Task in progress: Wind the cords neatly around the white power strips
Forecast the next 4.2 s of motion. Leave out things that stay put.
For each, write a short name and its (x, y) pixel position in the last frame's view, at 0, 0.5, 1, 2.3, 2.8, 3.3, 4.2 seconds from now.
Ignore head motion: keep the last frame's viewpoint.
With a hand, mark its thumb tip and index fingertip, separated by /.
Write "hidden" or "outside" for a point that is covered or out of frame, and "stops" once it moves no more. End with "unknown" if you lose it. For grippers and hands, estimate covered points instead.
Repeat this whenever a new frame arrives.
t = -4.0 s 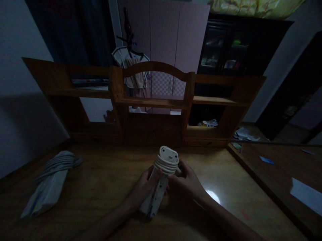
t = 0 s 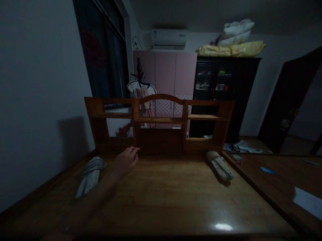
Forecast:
white power strip with blue sockets and cord: (90, 177) (90, 177) (93, 172) (170, 173) (161, 162) (152, 154) (164, 167)
left hand: (138, 155)/(141, 151) (100, 170)/(86, 162) (98, 176)/(92, 164) (161, 179)/(168, 177) (157, 169)/(161, 155) (154, 158)/(147, 147) (159, 172)/(162, 157)

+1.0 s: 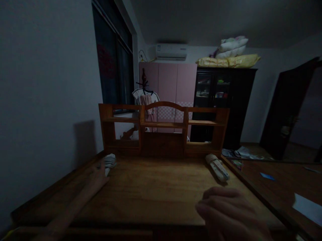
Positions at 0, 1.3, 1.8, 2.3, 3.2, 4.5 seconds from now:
white power strip with blue sockets and cord: (105, 170) (173, 172) (164, 162) (156, 156) (167, 167) (154, 158)
left hand: (109, 174)/(104, 163) (164, 177)/(170, 175) (161, 169)/(164, 156) (158, 159)/(152, 149) (162, 172)/(165, 158) (157, 157)/(150, 150)

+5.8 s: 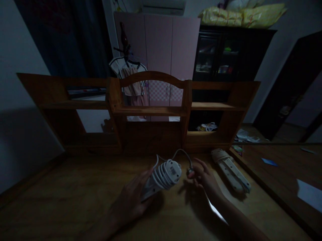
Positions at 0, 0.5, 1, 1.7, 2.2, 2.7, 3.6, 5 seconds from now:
white power strip with blue sockets and cord: (158, 181) (170, 204) (166, 199) (159, 180) (162, 185) (137, 169) (140, 177) (138, 179)
left hand: (153, 193)/(152, 171) (154, 210)/(169, 205) (152, 211)/(168, 188) (151, 191)/(158, 172) (151, 196)/(165, 181) unknown
right hand: (194, 165)/(194, 160) (186, 173)/(176, 175) (176, 207)/(171, 179) (190, 168)/(187, 162) unknown

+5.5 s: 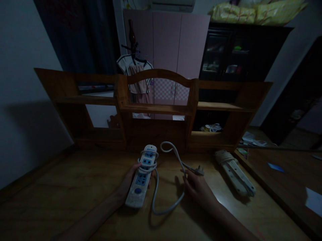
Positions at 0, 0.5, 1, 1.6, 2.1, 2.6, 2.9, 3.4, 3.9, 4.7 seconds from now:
right hand: (186, 178)/(181, 174) (187, 175)/(180, 173) (187, 172)/(183, 173) (191, 168)/(190, 162) (193, 168)/(195, 161) (189, 173)/(188, 166) (188, 173)/(186, 170) (193, 169)/(195, 157) (190, 172)/(191, 159) (188, 175)/(185, 164)

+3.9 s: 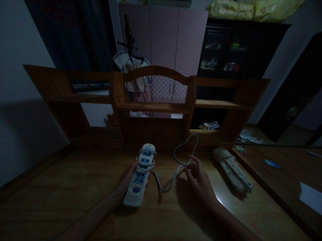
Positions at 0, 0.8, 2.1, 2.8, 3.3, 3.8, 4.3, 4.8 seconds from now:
white power strip with blue sockets and cord: (141, 174) (141, 174) (142, 177) (144, 178) (152, 169) (151, 184) (150, 199) (153, 211)
right hand: (188, 170)/(189, 157) (186, 173)/(183, 162) (175, 196)/(169, 194) outside (74, 233)/(65, 224) (159, 182)/(148, 169) (160, 185)/(157, 165) (159, 191)/(152, 178)

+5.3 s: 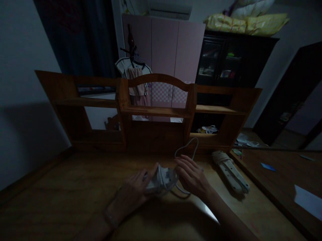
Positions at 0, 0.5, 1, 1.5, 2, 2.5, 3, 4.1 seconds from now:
white power strip with blue sockets and cord: (153, 183) (136, 162) (147, 168) (134, 171) (147, 172) (161, 215) (156, 199) (149, 179)
left hand: (155, 189)/(156, 166) (143, 167)/(137, 158) (153, 176)/(145, 158) (141, 166)/(139, 162) (151, 179)/(143, 158) (158, 215)/(171, 201) (155, 197)/(167, 189) (148, 184)/(155, 166)
right hand: (180, 173)/(175, 173) (159, 198)/(161, 197) (181, 164)/(178, 165) (193, 158)/(190, 161) (185, 162)/(189, 150) (166, 189)/(158, 174) (173, 172)/(170, 170) (190, 159)/(188, 162)

